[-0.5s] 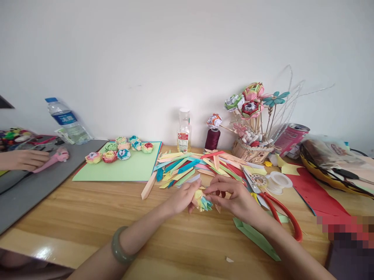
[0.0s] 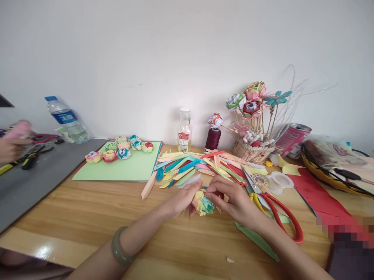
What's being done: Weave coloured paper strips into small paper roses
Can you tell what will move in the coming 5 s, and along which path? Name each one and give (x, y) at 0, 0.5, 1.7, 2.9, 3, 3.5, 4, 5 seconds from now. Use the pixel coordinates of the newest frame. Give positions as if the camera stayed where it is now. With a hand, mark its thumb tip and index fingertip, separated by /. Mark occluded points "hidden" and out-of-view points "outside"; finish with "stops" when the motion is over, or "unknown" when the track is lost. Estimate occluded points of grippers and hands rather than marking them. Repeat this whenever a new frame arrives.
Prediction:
yellow and teal paper rose: (203, 203) (203, 208) (202, 201) (205, 181) (205, 181) (202, 175) (203, 179) (205, 178)
left hand: (203, 179)/(203, 201) (207, 183)/(207, 204) (202, 178)/(213, 198) (205, 190)/(206, 167) (205, 190)/(207, 168) (206, 188)/(199, 165) (210, 191)/(203, 166) (209, 189)/(204, 164)
right hand: (209, 193)/(208, 200) (206, 195)/(212, 199) (211, 182)/(213, 190) (214, 183)/(213, 186) (214, 184)/(214, 187) (218, 189)/(209, 177) (218, 193)/(203, 181) (216, 181)/(215, 184)

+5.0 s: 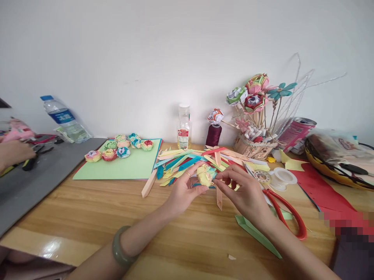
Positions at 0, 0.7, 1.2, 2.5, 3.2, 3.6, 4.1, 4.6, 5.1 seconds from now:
yellow and teal paper rose: (205, 176) (205, 177) (206, 179) (205, 176) (208, 182) (209, 183) stops
left hand: (209, 187)/(204, 162) (208, 181)/(205, 164) (210, 187)/(207, 169) (209, 187)/(204, 163) (212, 191)/(211, 169) (212, 191)/(212, 171) (214, 195)/(213, 173) (213, 196)/(212, 172) (215, 198)/(213, 172)
right hand: (217, 179)/(216, 182) (215, 179)/(214, 184) (217, 183)/(216, 187) (215, 183)/(216, 187) (215, 186)/(215, 199) (214, 183)/(215, 190) (213, 186)/(216, 194) stops

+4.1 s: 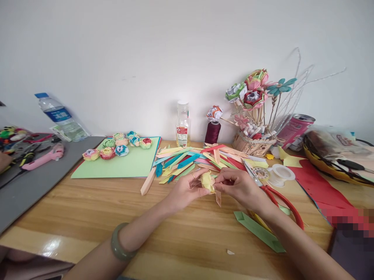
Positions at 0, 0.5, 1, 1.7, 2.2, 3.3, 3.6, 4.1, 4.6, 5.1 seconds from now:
yellow and teal paper rose: (208, 182) (209, 183) (209, 183) (208, 184) (209, 183) (209, 183) (209, 182) (204, 185) (204, 194) (204, 195)
left hand: (213, 191)/(212, 170) (212, 193)/(211, 169) (214, 194)/(212, 169) (214, 195)/(212, 170) (213, 195)/(211, 170) (213, 196)/(211, 170) (212, 194)/(211, 170) (200, 171)/(210, 182) (204, 174)/(207, 198) (207, 177)/(207, 198)
right hand: (212, 183)/(215, 190) (212, 185)/(215, 192) (213, 185)/(215, 192) (213, 186)/(214, 192) (213, 186)/(216, 192) (214, 187)/(217, 192) (213, 185)/(216, 192) (216, 179)/(214, 182) (211, 187)/(205, 188) (210, 186)/(211, 193)

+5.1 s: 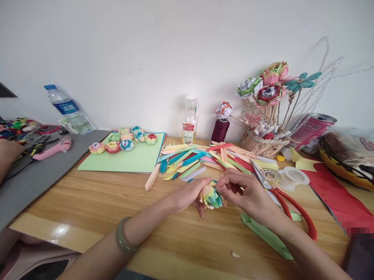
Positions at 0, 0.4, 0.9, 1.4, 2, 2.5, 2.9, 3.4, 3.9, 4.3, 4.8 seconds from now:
yellow and teal paper rose: (211, 195) (210, 194) (212, 187) (215, 177) (213, 174) (211, 174) (213, 177) (211, 175) (211, 174) (210, 174) (210, 182)
left hand: (214, 177)/(214, 198) (211, 175)/(215, 198) (208, 170)/(215, 191) (208, 173)/(214, 180) (216, 184)/(211, 165) (216, 186)/(210, 166) (217, 191)/(212, 169) (218, 185)/(211, 168) (218, 185)/(208, 168) (218, 185)/(207, 168) (214, 193)/(208, 174)
right hand: (218, 187)/(218, 194) (224, 178)/(222, 184) (230, 181)/(223, 181) (228, 179)/(225, 179) (227, 183)/(220, 184) (225, 180)/(223, 180) (224, 183)/(225, 187) (221, 179)/(219, 183) (222, 180)/(221, 184) (221, 180)/(215, 180) (221, 186)/(214, 192)

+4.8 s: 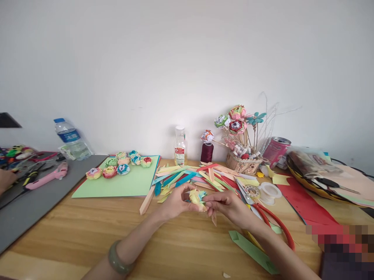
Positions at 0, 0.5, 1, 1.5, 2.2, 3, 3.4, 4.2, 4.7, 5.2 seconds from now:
left hand: (201, 210)/(196, 193) (200, 217)/(197, 197) (202, 218)/(198, 200) (202, 210)/(196, 194) (203, 207)/(196, 195) (202, 210)/(195, 193) (202, 213)/(197, 194) (202, 217)/(198, 196) (203, 217)/(200, 195) (203, 210)/(197, 189)
right hand: (206, 203)/(202, 209) (206, 207)/(203, 217) (209, 207)/(207, 217) (206, 202)/(203, 205) (211, 200)/(208, 202) (206, 198)/(203, 204) (205, 202)/(207, 206) (207, 203)/(207, 210) (206, 204)/(208, 212) (207, 200)/(207, 207)

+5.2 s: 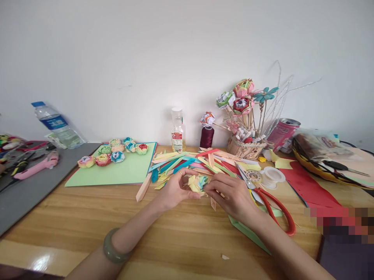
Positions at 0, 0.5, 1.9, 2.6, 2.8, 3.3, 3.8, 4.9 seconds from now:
left hand: (202, 197)/(196, 176) (200, 201)/(196, 178) (201, 204)/(197, 181) (201, 199)/(200, 175) (199, 188)/(204, 174) (201, 193)/(203, 171) (201, 196)/(203, 174) (203, 199)/(205, 178)

